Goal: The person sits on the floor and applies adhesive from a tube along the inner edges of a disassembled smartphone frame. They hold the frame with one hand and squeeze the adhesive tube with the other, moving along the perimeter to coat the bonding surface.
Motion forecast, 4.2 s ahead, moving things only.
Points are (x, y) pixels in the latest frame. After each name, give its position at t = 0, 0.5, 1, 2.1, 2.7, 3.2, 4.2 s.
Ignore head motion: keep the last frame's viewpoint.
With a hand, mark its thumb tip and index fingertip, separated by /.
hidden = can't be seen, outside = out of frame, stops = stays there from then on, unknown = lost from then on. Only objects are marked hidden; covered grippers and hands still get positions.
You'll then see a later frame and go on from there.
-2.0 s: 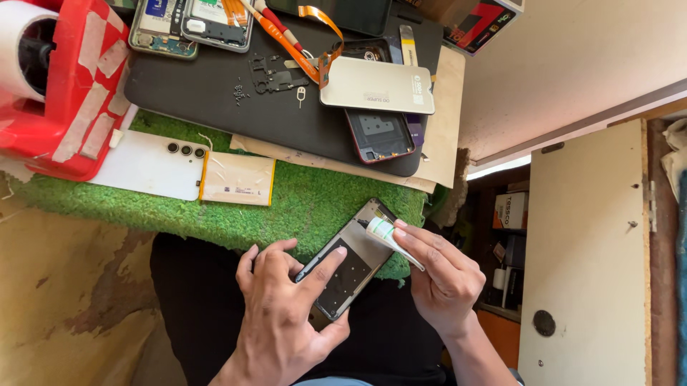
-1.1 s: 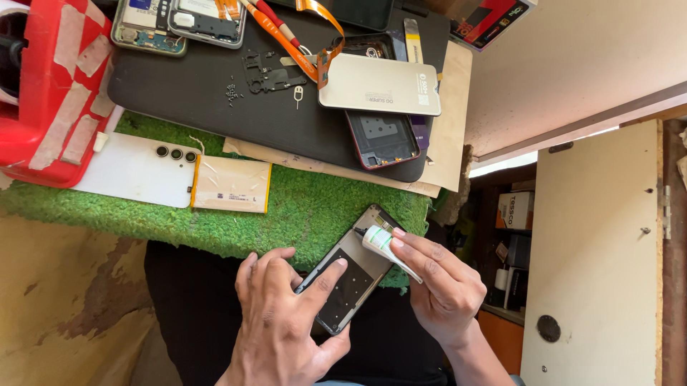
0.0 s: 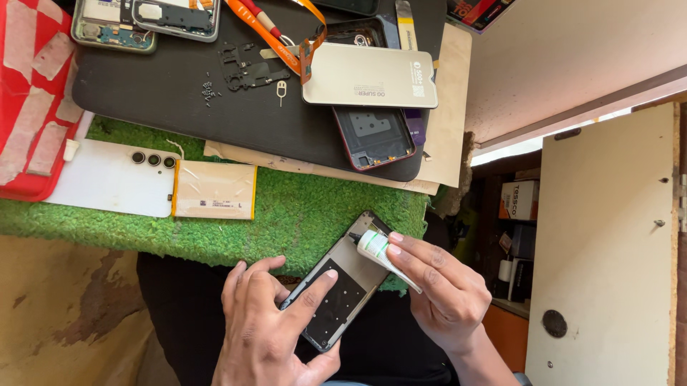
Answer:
white and green adhesive tube: (383, 256) (388, 254) (387, 255) (392, 252) (394, 251) stops
right hand: (399, 259)/(393, 244) (408, 256)/(398, 240) (405, 258)/(397, 242) (412, 254)/(402, 237) (412, 251)/(405, 238) (419, 250)/(408, 235) (418, 251)/(407, 235)

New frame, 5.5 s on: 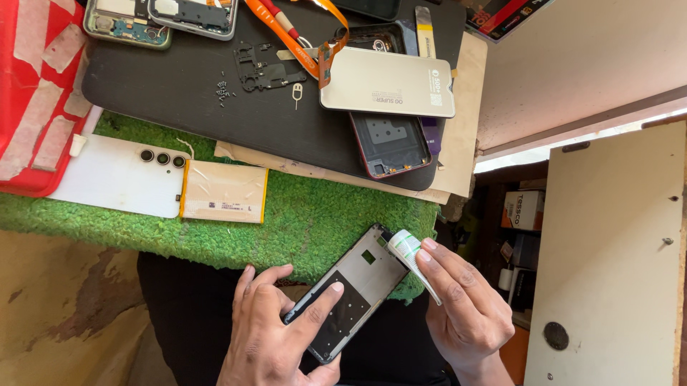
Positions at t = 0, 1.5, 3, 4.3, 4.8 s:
black and silver smartphone frame: (347, 294) (347, 293) (350, 276) (375, 277) (375, 280)
white and green adhesive tube: (412, 259) (409, 256) (397, 267) (372, 282) (368, 285)
left hand: (330, 355)/(339, 290) (332, 353)/(340, 290) (384, 371)/(301, 280) (360, 302)/(365, 290) (363, 308)/(366, 289)
right hand: (431, 261)/(424, 246) (429, 258)/(419, 243) (409, 278)/(404, 256) (403, 286)/(376, 268) (389, 286)/(370, 271)

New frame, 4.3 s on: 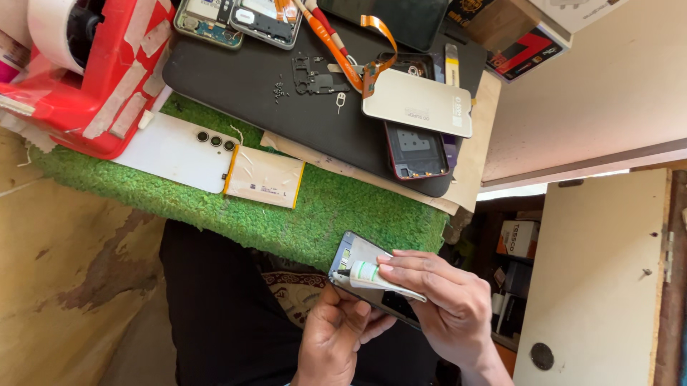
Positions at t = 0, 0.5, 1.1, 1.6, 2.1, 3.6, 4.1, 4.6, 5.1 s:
black and silver smartphone frame: (378, 281) (378, 284) (378, 284) (376, 282) (376, 247) stops
white and green adhesive tube: (379, 280) (377, 281) (377, 278) (375, 273) (417, 222) (397, 232) (397, 230) (397, 232) (402, 227)
left hand: (362, 302)/(366, 293) (364, 308)/(367, 292) (365, 308)/(367, 289) (363, 305)/(366, 284) (359, 259)/(366, 244) (364, 266)/(367, 250) (364, 269)/(368, 253) (363, 271)/(366, 257) (360, 274)/(366, 256)
right hand: (407, 288)/(385, 266) (395, 285)/(381, 267) (395, 281)/(383, 263) (394, 279)/(382, 259) (434, 226)/(429, 204) (414, 239)/(409, 219) (416, 237)/(410, 219) (417, 240)/(409, 219) (419, 233)/(415, 214)

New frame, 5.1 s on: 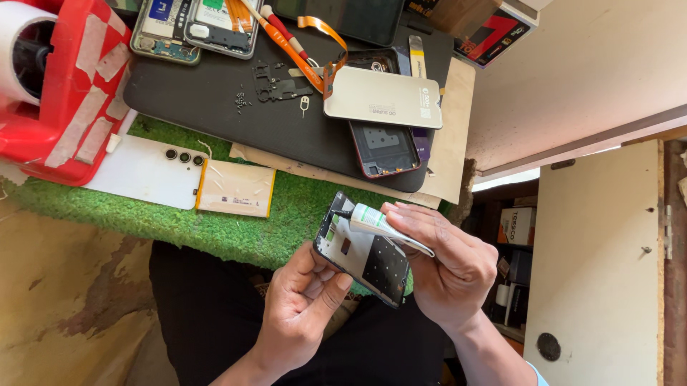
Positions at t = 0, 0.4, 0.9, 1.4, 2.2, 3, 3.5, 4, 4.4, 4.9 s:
white and green adhesive tube: (383, 226) (385, 227) (379, 238) (380, 241) (385, 229) (392, 220) (391, 222) (390, 225) (391, 224) (388, 230)
right hand: (402, 231)/(393, 212) (401, 233)/(395, 212) (397, 244)/(390, 223) (402, 245)/(389, 225) (406, 237)/(396, 212) (406, 222)/(404, 205) (408, 226)/(403, 206) (408, 230)/(401, 211) (408, 228)/(403, 208) (404, 236)/(400, 216)

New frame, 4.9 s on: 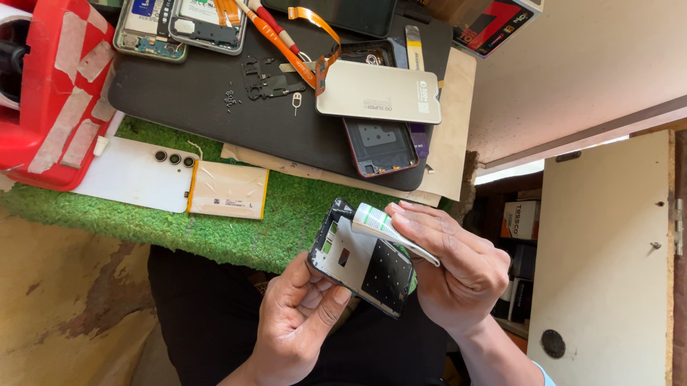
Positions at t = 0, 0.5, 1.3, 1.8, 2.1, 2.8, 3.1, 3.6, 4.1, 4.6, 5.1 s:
white and green adhesive tube: (386, 229) (390, 224) (382, 243) (375, 254) (372, 263) (375, 257) (378, 249) (387, 237) (394, 225) stops
right hand: (403, 235)/(398, 216) (403, 231)/(402, 212) (396, 245)/(394, 227) (383, 256)/(387, 238) (384, 264)/(382, 249) (385, 258)/(386, 242) (393, 252)/(391, 233) (403, 240)/(400, 222) (420, 233)/(408, 211) (412, 227)/(408, 209) (413, 230)/(408, 213)

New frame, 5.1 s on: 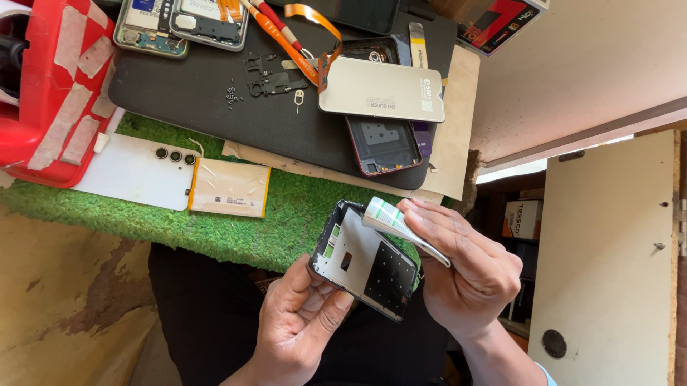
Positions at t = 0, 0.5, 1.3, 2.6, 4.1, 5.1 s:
black and silver smartphone frame: (364, 261) (361, 257) (334, 233) (350, 263) stops
white and green adhesive tube: (397, 225) (396, 221) (445, 206) (364, 295) (356, 289) (360, 283)
left hand: (348, 297)/(354, 263) (346, 294)/(350, 264) (321, 275)/(318, 244) (365, 319)/(355, 300) (366, 324)/(354, 302) (368, 327)/(355, 302)
right hand: (415, 229)/(411, 211) (415, 224)/(410, 206) (457, 225)/(460, 200) (376, 301)/(372, 279) (369, 295)/(366, 276) (373, 287)/(371, 268)

